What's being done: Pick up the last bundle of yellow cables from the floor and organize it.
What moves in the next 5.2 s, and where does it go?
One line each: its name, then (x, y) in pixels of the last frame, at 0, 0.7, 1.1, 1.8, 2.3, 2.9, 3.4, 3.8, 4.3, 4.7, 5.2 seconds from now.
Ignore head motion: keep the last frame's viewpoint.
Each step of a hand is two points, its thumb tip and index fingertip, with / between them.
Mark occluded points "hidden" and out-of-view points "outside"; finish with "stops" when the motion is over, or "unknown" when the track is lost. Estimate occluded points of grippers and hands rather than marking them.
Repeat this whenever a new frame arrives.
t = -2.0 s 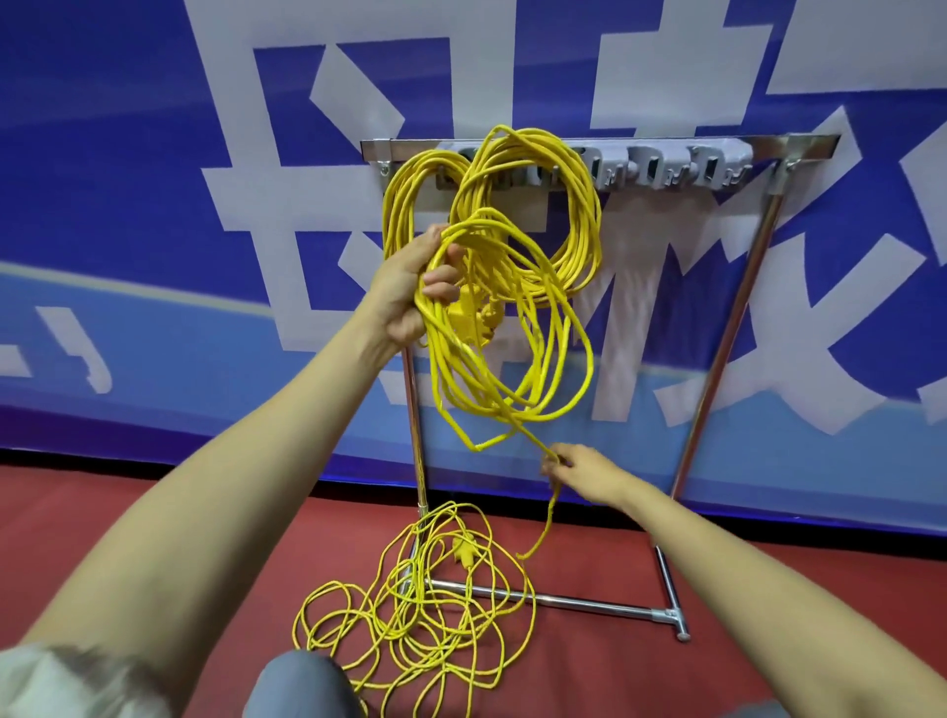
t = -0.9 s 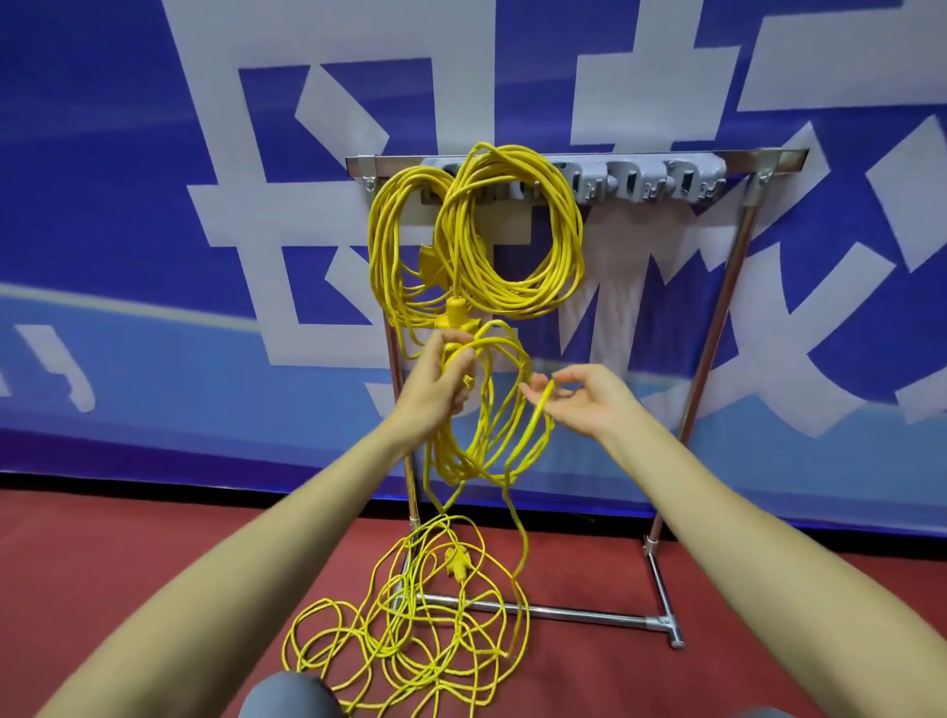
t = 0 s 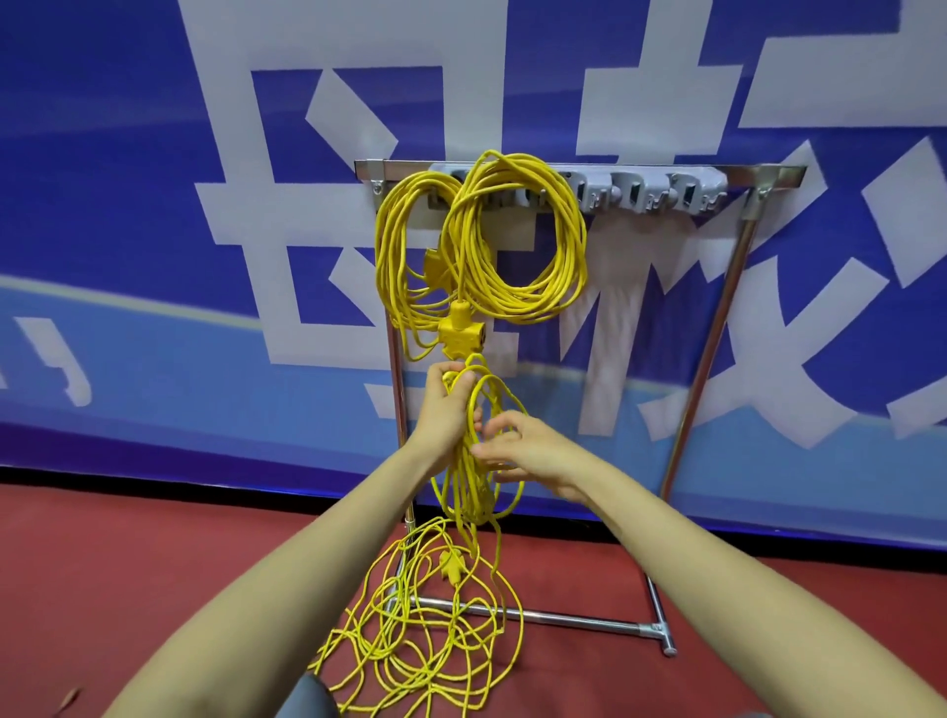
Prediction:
yellow extension cable: (473, 452) (478, 460) (473, 474) (481, 468) (483, 487) (473, 410) (476, 417) (475, 488) (499, 494) (510, 486) (522, 485)
left hand: (471, 372)/(467, 369) (472, 382)/(473, 379) (477, 388)/(478, 390) (475, 382)/(483, 387) (498, 390)/(500, 402) (431, 329)/(436, 337) (462, 342)/(469, 347) (507, 423)/(502, 397) (513, 439)/(501, 409) (518, 426)/(512, 394) (509, 421)/(528, 378)
right hand: (472, 450)/(477, 440) (477, 407)/(481, 411) (475, 409)/(477, 410) (520, 396)/(526, 392) (505, 398)/(509, 390) (488, 468)/(470, 444) (468, 495)/(478, 488) (503, 443)/(535, 357) (526, 438)/(513, 419) (529, 423)/(518, 398) (528, 417)/(511, 394)

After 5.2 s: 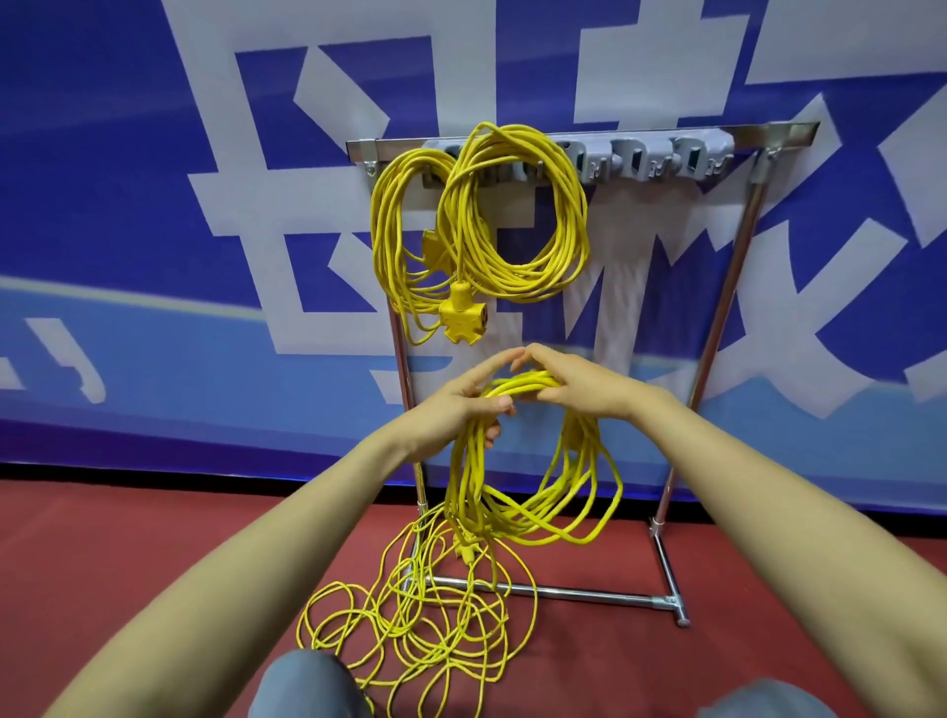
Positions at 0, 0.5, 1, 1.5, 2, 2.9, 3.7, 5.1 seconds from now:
yellow extension cable: (527, 465) (483, 429) (493, 370) (472, 392) (482, 433) (484, 446) (500, 480) (481, 462)
left hand: (512, 401)/(529, 357) (480, 365)/(493, 367) (439, 295)/(448, 295) (421, 308)/(428, 310) (479, 373)/(483, 382) (476, 401)/(483, 402) (496, 401)/(498, 402) (491, 398)/(482, 385)
right hand: (531, 396)/(513, 374) (514, 428)/(529, 424) (484, 509)/(491, 515) (568, 461)/(592, 475) (531, 411)/(530, 413) (523, 402)/(519, 399) (519, 403)/(513, 397) (505, 433)/(511, 362)

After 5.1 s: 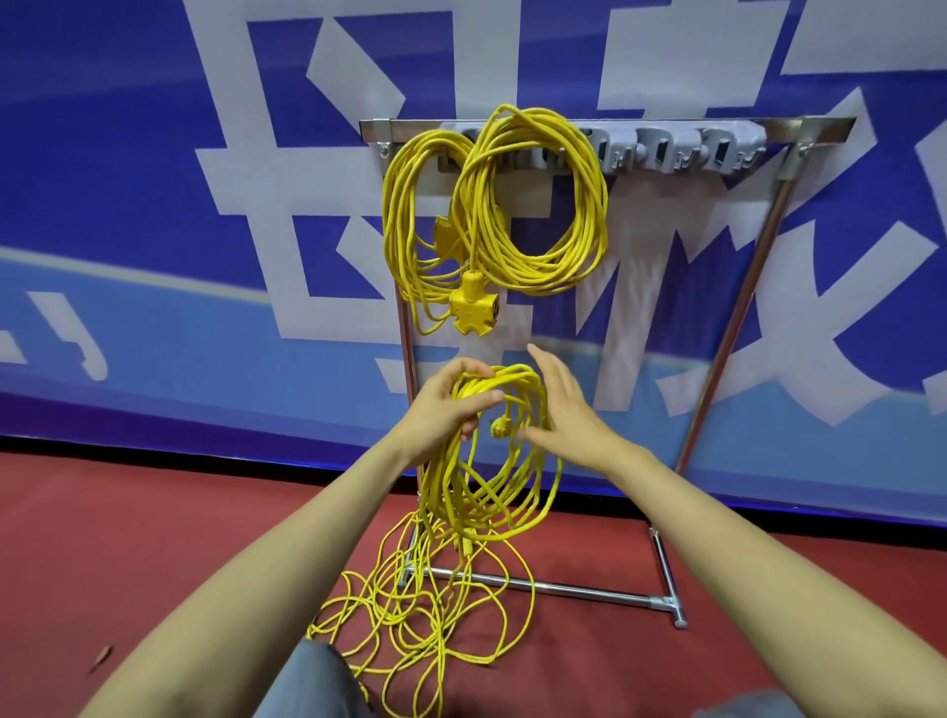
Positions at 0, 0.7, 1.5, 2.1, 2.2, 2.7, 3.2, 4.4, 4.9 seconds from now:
yellow extension cable: (488, 459) (494, 441) (505, 369) (462, 392) (457, 405) (502, 464) (484, 457) (497, 459) (491, 469)
left hand: (502, 394)/(493, 379) (512, 373)/(503, 355) (448, 292)/(451, 286) (452, 335)/(437, 322) (465, 360)/(447, 341) (494, 406)/(486, 394) (475, 387)/(456, 380) (491, 388)/(479, 379) (498, 402)/(484, 385)
right hand: (514, 429)/(523, 356) (547, 432)/(569, 398) (531, 517)/(531, 519) (568, 426)/(574, 460) (564, 410)/(563, 428) (542, 376)/(531, 372) (554, 405)/(504, 442) (491, 408)/(501, 396) (499, 392)/(499, 397)

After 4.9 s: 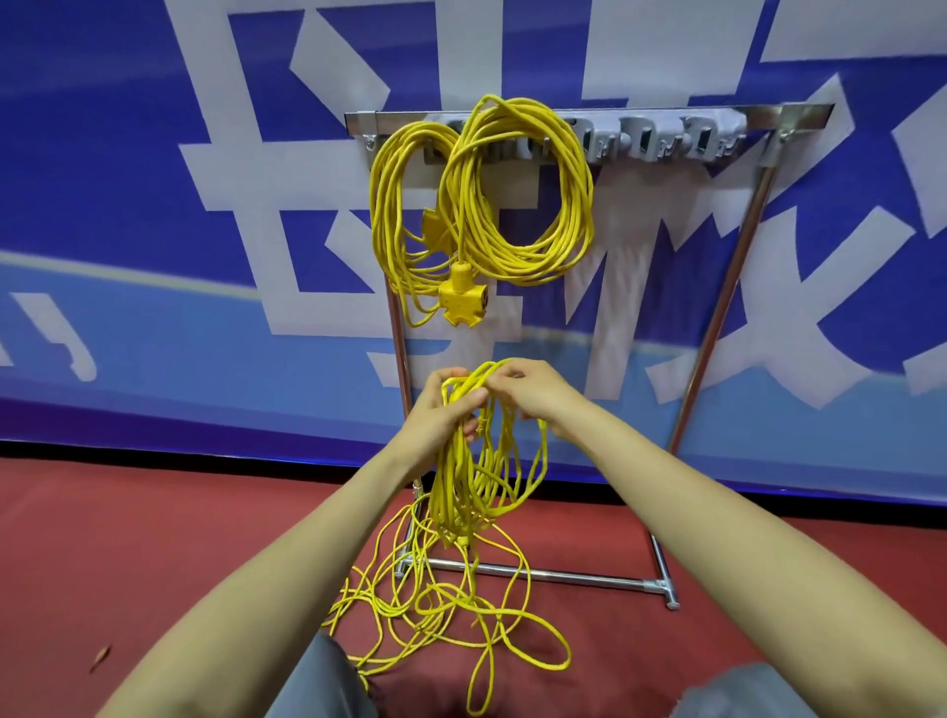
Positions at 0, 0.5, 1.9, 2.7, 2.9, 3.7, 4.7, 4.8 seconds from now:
yellow extension cable: (482, 456) (496, 475) (484, 399) (458, 410) (451, 429) (457, 378) (453, 404) (464, 421)
left hand: (487, 390)/(474, 374) (484, 379)/(485, 379) (462, 342)/(455, 322) (431, 348)/(429, 328) (439, 366)/(439, 346) (397, 313)/(396, 297) (449, 349)/(453, 325) (467, 369)/(469, 345)
right hand: (488, 381)/(488, 385) (501, 418)/(487, 351) (492, 479)/(500, 483) (570, 425)/(566, 431) (575, 425)/(571, 433) (575, 447)/(582, 451) (563, 383)/(560, 390) (545, 371)/(542, 374)

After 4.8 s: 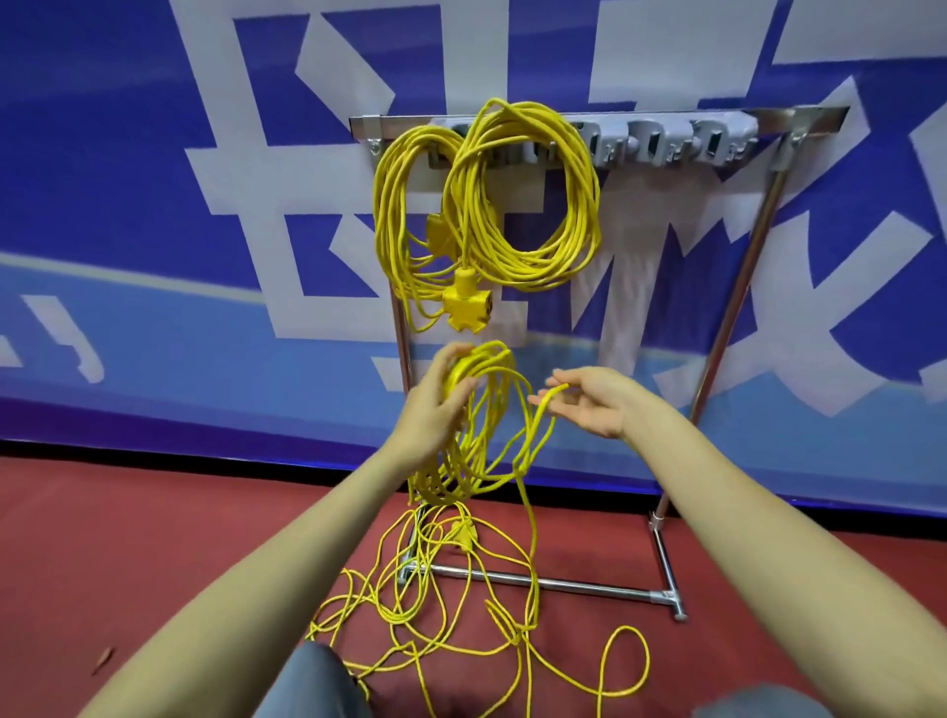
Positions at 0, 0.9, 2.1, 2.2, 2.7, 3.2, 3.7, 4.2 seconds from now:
yellow extension cable: (468, 429) (485, 448) (461, 384) (455, 377) (460, 390) (507, 452) (514, 471) (484, 459)
left hand: (471, 377)/(473, 352) (479, 387)/(465, 358) (416, 316)/(434, 286) (401, 313)/(416, 286) (455, 346)/(453, 312) (500, 406)/(495, 375) (525, 448)/(516, 400) (493, 412)/(472, 378)
right hand: (550, 378)/(547, 382) (507, 446)/(509, 454) (605, 449)/(603, 441) (615, 431)/(626, 442) (577, 388)/(581, 395) (578, 379)/(565, 381) (610, 360)/(582, 354) (496, 451)/(493, 447)

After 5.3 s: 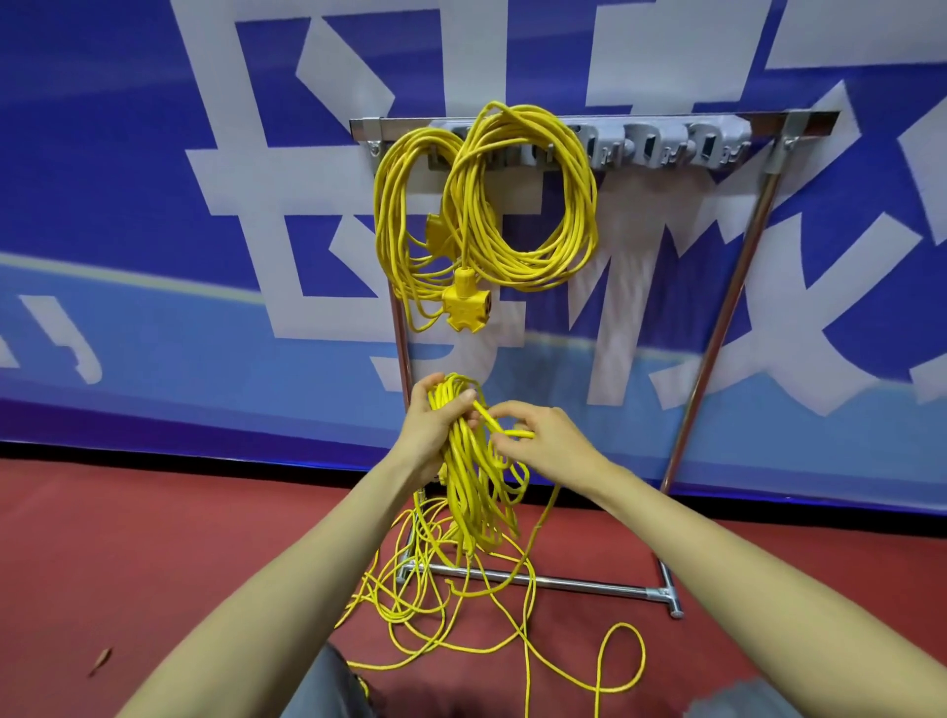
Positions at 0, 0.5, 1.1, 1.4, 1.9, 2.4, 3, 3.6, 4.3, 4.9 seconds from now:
yellow extension cable: (476, 468) (476, 477) (457, 397) (481, 352) (466, 409) (465, 419) (495, 450) (466, 397) (498, 349) (476, 407)
left hand: (474, 397)/(452, 377) (455, 366)/(484, 393) (427, 315)/(428, 306) (413, 266)/(432, 270) (426, 309)/(464, 298) (476, 371)/(477, 346) (479, 370)/(488, 364) (467, 338)/(447, 310) (448, 275)/(443, 270) (469, 361)/(464, 324)
right hand: (488, 437)/(479, 422) (468, 430)/(449, 412) (515, 434)/(517, 444) (496, 474)/(512, 486) (577, 422)/(597, 454) (573, 375)/(559, 367) (511, 357)/(512, 354) (482, 507)/(491, 509) (558, 496)/(570, 504) (596, 442)/(615, 439)

